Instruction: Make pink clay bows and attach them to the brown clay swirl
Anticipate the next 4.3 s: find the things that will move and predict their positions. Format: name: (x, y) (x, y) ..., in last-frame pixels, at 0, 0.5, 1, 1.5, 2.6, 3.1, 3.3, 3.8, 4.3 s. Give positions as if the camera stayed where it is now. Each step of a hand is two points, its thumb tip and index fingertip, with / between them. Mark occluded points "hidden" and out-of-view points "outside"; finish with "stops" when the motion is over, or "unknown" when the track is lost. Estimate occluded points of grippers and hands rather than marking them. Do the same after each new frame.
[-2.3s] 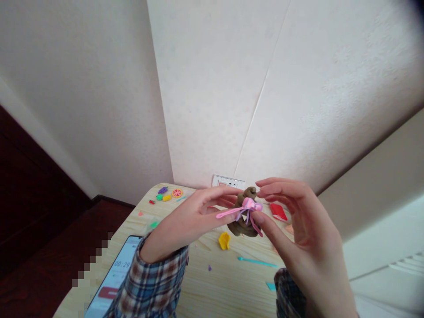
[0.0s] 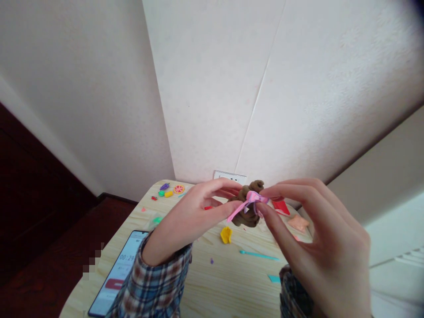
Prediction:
brown clay swirl with pink bow: (249, 205) (248, 204) (250, 205) (250, 212) (180, 201) (172, 203) (169, 204) stops
left hand: (249, 204)/(253, 188) (248, 204)/(252, 188) (249, 204)/(253, 193) (244, 206)/(245, 189) (86, 290)/(107, 273) (70, 271)/(86, 261) (73, 268)/(88, 259) (93, 269)/(104, 259) (205, 261)/(210, 248)
right hand: (262, 205)/(262, 201) (259, 202)/(258, 199) (271, 209)/(269, 190) (257, 211)/(247, 196) (179, 194)/(179, 189) unknown

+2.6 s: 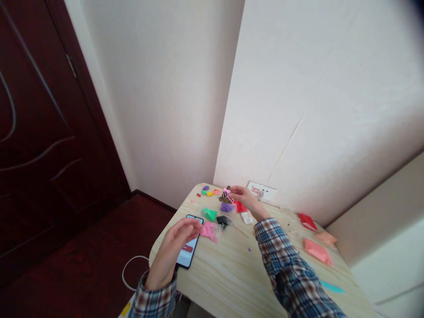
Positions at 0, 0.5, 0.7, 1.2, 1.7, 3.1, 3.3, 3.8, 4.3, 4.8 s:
brown clay swirl with pink bow: (226, 196) (215, 199) (212, 199) stops
left hand: (196, 225)/(199, 223) (177, 217)/(178, 217) (177, 217)/(178, 217) (187, 221)/(188, 219) (247, 244)/(251, 234) (250, 226)/(253, 230) (248, 222)/(253, 223) (249, 220)/(247, 208) (251, 218)/(255, 206) (250, 215)/(251, 216)

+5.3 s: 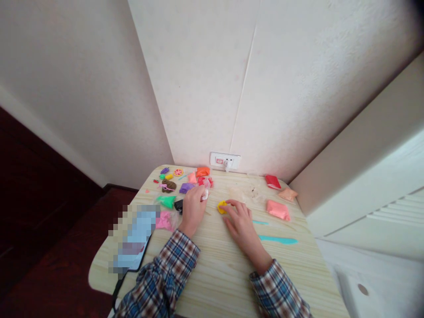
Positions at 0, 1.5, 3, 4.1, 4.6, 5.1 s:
yellow clay lump: (221, 208) (209, 200) (232, 211) (193, 196) (200, 197) (207, 203)
small salmon clay piece in clear bag: (192, 178) (192, 178) (192, 178) (190, 178) (212, 189) (219, 200)
left hand: (204, 194)/(207, 199) (218, 194)/(223, 195) (235, 222)/(236, 211) (198, 185)/(201, 192) (210, 190)/(207, 182) (222, 197)/(223, 200)
right hand: (227, 217)/(220, 207) (235, 212)/(236, 202) (230, 207)/(233, 217) (191, 170)/(193, 165) (218, 185)/(222, 186) (231, 201)/(233, 206)

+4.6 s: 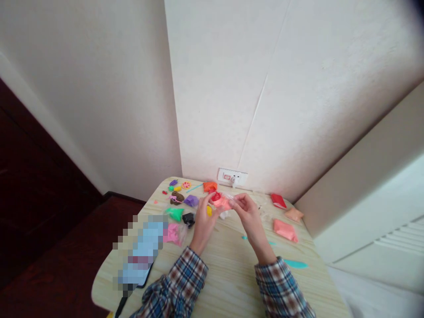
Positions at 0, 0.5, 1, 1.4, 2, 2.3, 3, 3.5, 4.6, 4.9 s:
yellow clay lump: (209, 211) (216, 217) (219, 219) (216, 218) (219, 221) (218, 217) (225, 218) (231, 223) stops
small salmon clay piece in clear bag: (223, 203) (229, 215) (231, 217) (228, 216) (231, 221) (249, 214) (255, 216) stops
left hand: (220, 205)/(217, 196) (233, 212)/(233, 215) (234, 216)/(230, 222) (232, 216)/(228, 221) (234, 221)/(230, 226) (231, 216)/(232, 209) (230, 213)/(233, 222) (229, 212)/(234, 218) (234, 218)/(235, 218) (239, 227)/(236, 221)
right hand: (229, 200)/(232, 201) (241, 217)/(242, 222) (241, 217)/(242, 222) (240, 215)/(239, 218) (243, 215)/(240, 214) (262, 213)/(260, 215) (229, 225)/(231, 230) (230, 222)/(226, 228) (228, 225)/(230, 218) (227, 226)/(229, 219)

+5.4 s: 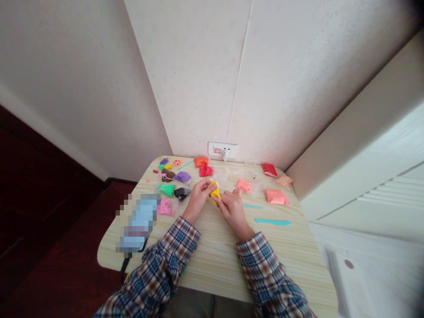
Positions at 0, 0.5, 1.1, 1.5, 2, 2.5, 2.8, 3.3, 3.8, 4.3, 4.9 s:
yellow clay lump: (215, 190) (218, 191) (219, 190) (224, 194) (225, 191) (217, 189) (219, 189) (219, 194) (217, 192) (210, 186) (193, 184)
left hand: (217, 182)/(215, 187) (217, 184)/(222, 187) (220, 193)/(225, 184) (222, 197)/(230, 193) (229, 195)/(230, 191) (222, 188)/(223, 185) (225, 190)/(225, 189) (220, 193)/(225, 185) (223, 192)/(227, 189) (212, 181)/(214, 180) (199, 180)/(199, 178)
right hand: (212, 199)/(215, 204) (217, 193)/(218, 193) (219, 190)/(222, 196) (218, 192)/(221, 195) (222, 193)/(223, 187) (215, 197)/(215, 198) (219, 194)/(220, 203) (217, 195)/(222, 196) (220, 195)/(218, 198) (219, 190)/(217, 186) (203, 181)/(201, 183)

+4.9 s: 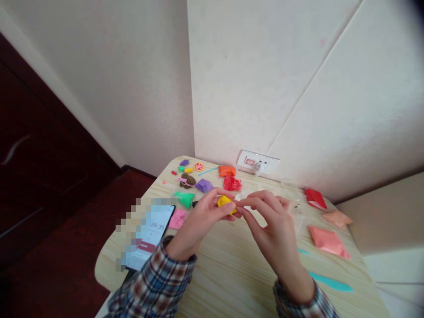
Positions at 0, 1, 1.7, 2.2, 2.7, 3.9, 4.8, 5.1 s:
brown clay swirl with pink bow: (187, 181) (187, 181) (186, 178) (245, 261) (243, 284) stops
yellow clay lump: (227, 205) (157, 173) (137, 167) (165, 244) (200, 310) outside outside outside
left hand: (237, 202)/(235, 198) (166, 171)/(169, 174) (149, 167)/(147, 160) (174, 238)/(177, 240) (220, 314)/outside outside (207, 317)/outside outside
right hand: (241, 204)/(235, 205) (200, 182)/(198, 173) (186, 174)/(186, 171) (250, 261)/(254, 252) (247, 306)/(257, 284) outside outside outside

